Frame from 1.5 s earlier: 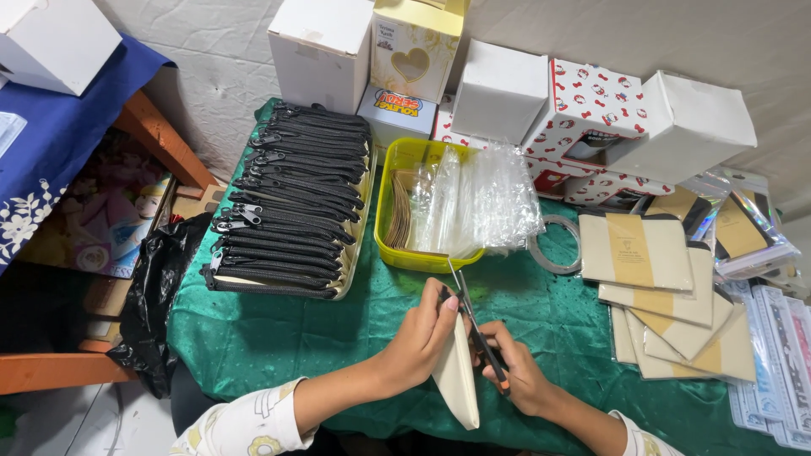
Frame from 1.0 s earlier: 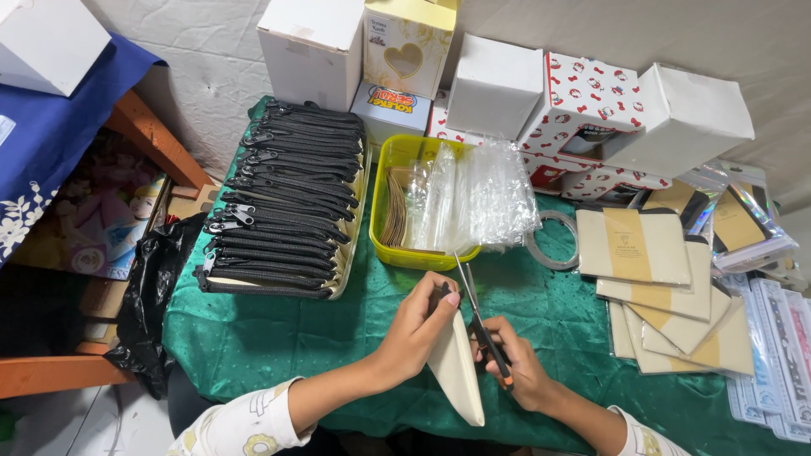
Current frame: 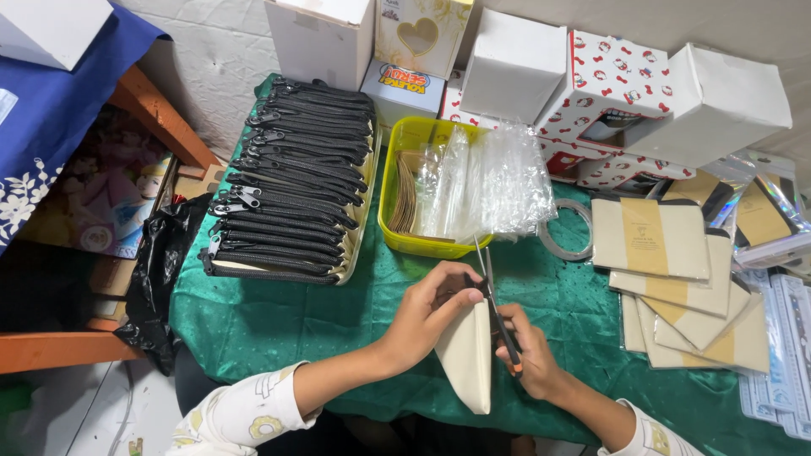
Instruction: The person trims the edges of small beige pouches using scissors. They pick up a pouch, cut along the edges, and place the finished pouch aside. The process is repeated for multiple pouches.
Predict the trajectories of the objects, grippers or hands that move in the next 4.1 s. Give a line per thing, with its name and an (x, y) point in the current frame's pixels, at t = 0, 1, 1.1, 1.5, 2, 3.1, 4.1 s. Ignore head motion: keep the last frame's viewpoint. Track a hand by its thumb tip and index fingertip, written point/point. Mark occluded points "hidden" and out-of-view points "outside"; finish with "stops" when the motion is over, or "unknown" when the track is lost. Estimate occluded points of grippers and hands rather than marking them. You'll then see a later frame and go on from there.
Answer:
beige zippered pouch: (468, 351) (454, 338) (455, 339) (456, 345) (454, 340) (489, 336) (503, 342)
black and orange scissors: (497, 312) (525, 285) (539, 285) (549, 282) (546, 274) (555, 300) (534, 323)
left hand: (477, 293)/(480, 282) (481, 283)/(471, 278) (483, 285)/(472, 278) (484, 290)/(467, 287) (476, 275)/(463, 276) (493, 266)/(503, 275) (513, 275)/(512, 283)
right hand: (500, 348)/(486, 319) (519, 312)/(543, 282) (528, 309)/(553, 276) (532, 305)/(546, 260) (535, 298)/(544, 261) (550, 336)/(544, 299) (537, 363)/(522, 334)

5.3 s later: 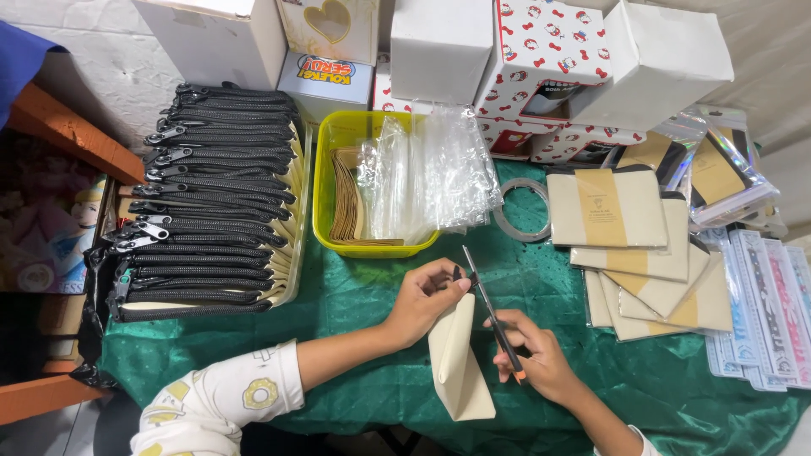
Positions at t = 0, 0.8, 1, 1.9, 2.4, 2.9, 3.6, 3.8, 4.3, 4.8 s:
black and orange scissors: (493, 315) (491, 321) (493, 321) (491, 320) (492, 319) (494, 322) (495, 310) (510, 289) (512, 297) (513, 298)
left hand: (467, 281)/(467, 286) (468, 285)/(469, 290) (466, 284)/(471, 286) (468, 284)/(457, 295) (468, 284)/(456, 294) (468, 284)/(456, 294) (469, 283)/(456, 295) (469, 284)/(458, 295) (474, 290)/(479, 289) (481, 288)/(484, 282)
right hand: (493, 354)/(486, 324) (490, 366)/(483, 330) (491, 365)/(485, 331) (485, 368)/(484, 330) (489, 365)/(486, 335) (491, 369)/(489, 338) (496, 345)/(493, 312) (520, 326)/(524, 289) (546, 336)/(539, 326) outside

